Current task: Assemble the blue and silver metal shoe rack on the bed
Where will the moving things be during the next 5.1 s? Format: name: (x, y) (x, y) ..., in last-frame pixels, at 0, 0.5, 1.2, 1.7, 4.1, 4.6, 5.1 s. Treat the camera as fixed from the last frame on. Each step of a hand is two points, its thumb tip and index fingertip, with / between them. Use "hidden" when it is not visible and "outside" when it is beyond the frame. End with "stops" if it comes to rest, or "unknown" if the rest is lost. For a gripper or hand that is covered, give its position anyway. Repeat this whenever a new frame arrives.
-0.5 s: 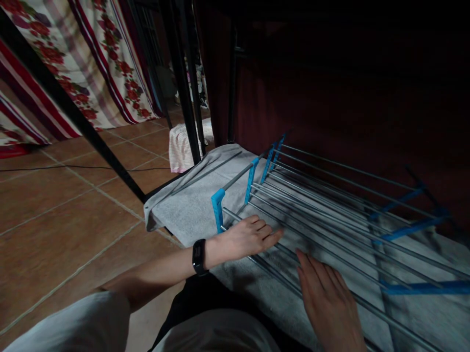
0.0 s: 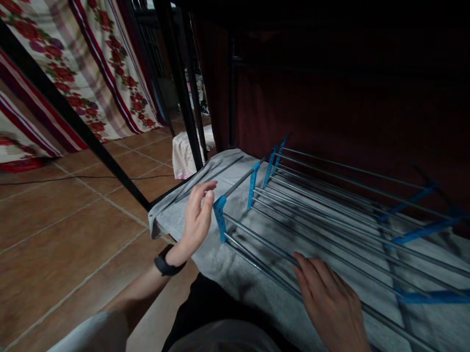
blue and silver metal shoe rack: (319, 225) (317, 223) (316, 222) (318, 223) (337, 219) (339, 220) (334, 228)
silver metal rod: (305, 267) (305, 267) (305, 268) (306, 269) (319, 273) (321, 274) (328, 278)
left hand: (215, 197)/(220, 189) (221, 190)/(234, 213) (227, 196)/(234, 214) (226, 196)/(234, 215) unknown
right hand: (297, 275)/(294, 257) (296, 271)/(295, 259) (298, 273)/(298, 259) (297, 273)/(298, 260) (315, 277)/(322, 272) (318, 279)/(327, 274) (327, 284)/(327, 273)

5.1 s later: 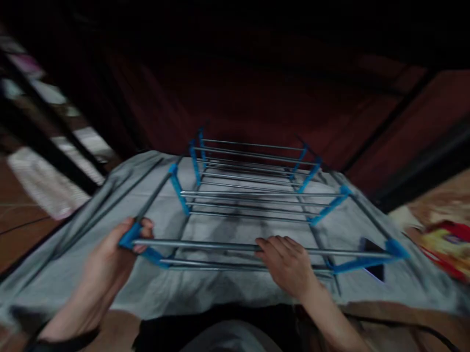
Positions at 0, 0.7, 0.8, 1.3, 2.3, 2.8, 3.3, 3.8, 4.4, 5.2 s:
blue and silver metal shoe rack: (250, 205) (242, 211) (241, 211) (242, 212) (244, 212) (247, 210) (248, 203) (253, 199) (261, 193) (257, 193)
left hand: (132, 221)/(147, 228) (125, 223)/(148, 231) (126, 223)/(147, 231) (125, 223)/(150, 233) (124, 222)/(152, 230) (89, 228)/(133, 223) (192, 299)/(203, 286) (265, 274)/(276, 263) (277, 265)/(284, 255) (329, 269)/(339, 266)
right hand: (255, 255)/(255, 245) (258, 260)/(254, 249) (258, 260)/(254, 248) (260, 259)/(255, 250) (264, 258)/(256, 249) (268, 288)/(255, 276) (278, 275)/(269, 265) (283, 268)/(277, 262) (335, 279)/(336, 270) (340, 268)/(339, 260)

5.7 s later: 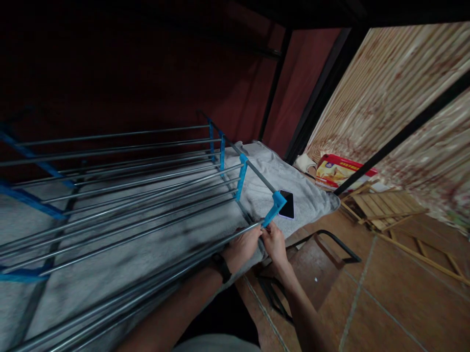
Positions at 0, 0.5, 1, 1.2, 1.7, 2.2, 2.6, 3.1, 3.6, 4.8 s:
blue and silver metal shoe rack: (154, 200) (155, 202) (154, 204) (153, 206) (149, 205) (140, 214) (140, 224) (141, 226) (141, 216) (138, 211)
silver metal rod: (158, 273) (158, 273) (158, 273) (158, 273) (158, 273) (158, 273) (158, 273) (116, 299) (142, 283) (148, 273)
right hand: (263, 231)/(261, 228) (262, 231)/(259, 227) (263, 232)/(260, 229) (263, 233)/(260, 229) (261, 233)/(261, 225) (253, 228)/(251, 223) (256, 218)/(256, 218) (257, 222)/(258, 221) (273, 225)/(277, 220) (271, 215)/(271, 205)

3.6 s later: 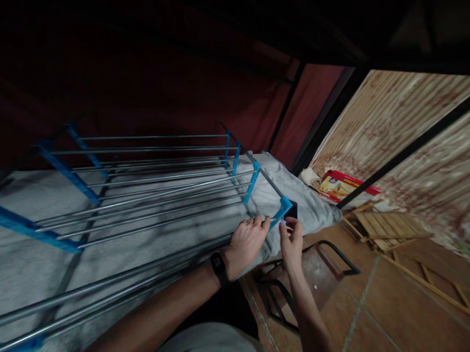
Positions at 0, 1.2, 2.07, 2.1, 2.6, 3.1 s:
silver metal rod: (169, 259) (174, 249) (175, 250) (175, 250) (176, 247) (177, 247)
left hand: (260, 229)/(269, 220) (266, 221)/(275, 210) stops
right hand: (280, 224)/(283, 221) (280, 214)/(280, 206) stops

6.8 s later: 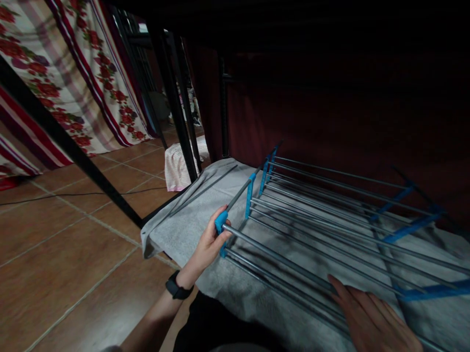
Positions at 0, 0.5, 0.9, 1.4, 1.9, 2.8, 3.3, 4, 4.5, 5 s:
blue and silver metal shoe rack: (316, 230) (314, 231) (316, 232) (315, 233) (317, 233) (328, 231) (320, 229) stops
left hand: (229, 231)/(223, 208) (229, 231)/(224, 209) (228, 231)/(225, 209) (229, 232)/(225, 209) (230, 232)/(228, 212) (239, 180)/(240, 180) (263, 175)/(262, 179) (259, 179)/(261, 186) (260, 179)/(262, 181) (261, 178)/(262, 181)
right hand: (343, 304)/(330, 280) (348, 305)/(335, 282) (348, 307)/(336, 284) (348, 306)/(334, 285) (347, 306)/(335, 287) (372, 249)/(354, 233) (279, 207)/(280, 209) (281, 202)/(279, 204) (282, 198)/(281, 200) (283, 195)/(281, 198)

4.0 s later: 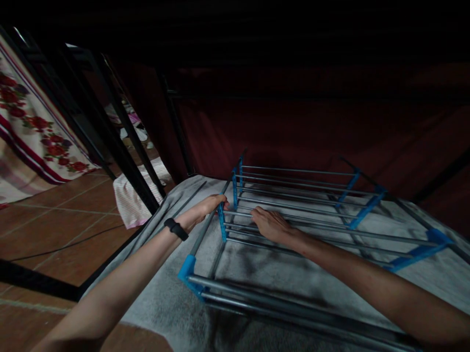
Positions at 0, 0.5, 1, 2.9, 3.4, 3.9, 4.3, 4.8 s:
blue and silver metal shoe rack: (294, 237) (294, 239) (295, 239) (292, 225) (291, 225) (295, 241) stops
silver metal rod: (308, 226) (309, 222) (311, 221) (294, 214) (297, 215) (304, 226) stops
left hand: (226, 200)/(230, 206) (227, 198)/(230, 200) (227, 197)/(230, 201) (231, 191)/(228, 196) (235, 191)/(232, 196) (200, 217)/(203, 221) (196, 285)/(197, 278) (206, 303)/(211, 294)
right hand: (254, 219)/(253, 220) (254, 215)/(253, 216) (254, 212)/(253, 214) (443, 209)/(419, 228) (431, 209)/(411, 221) outside outside/(304, 339) (266, 318)/(262, 313)

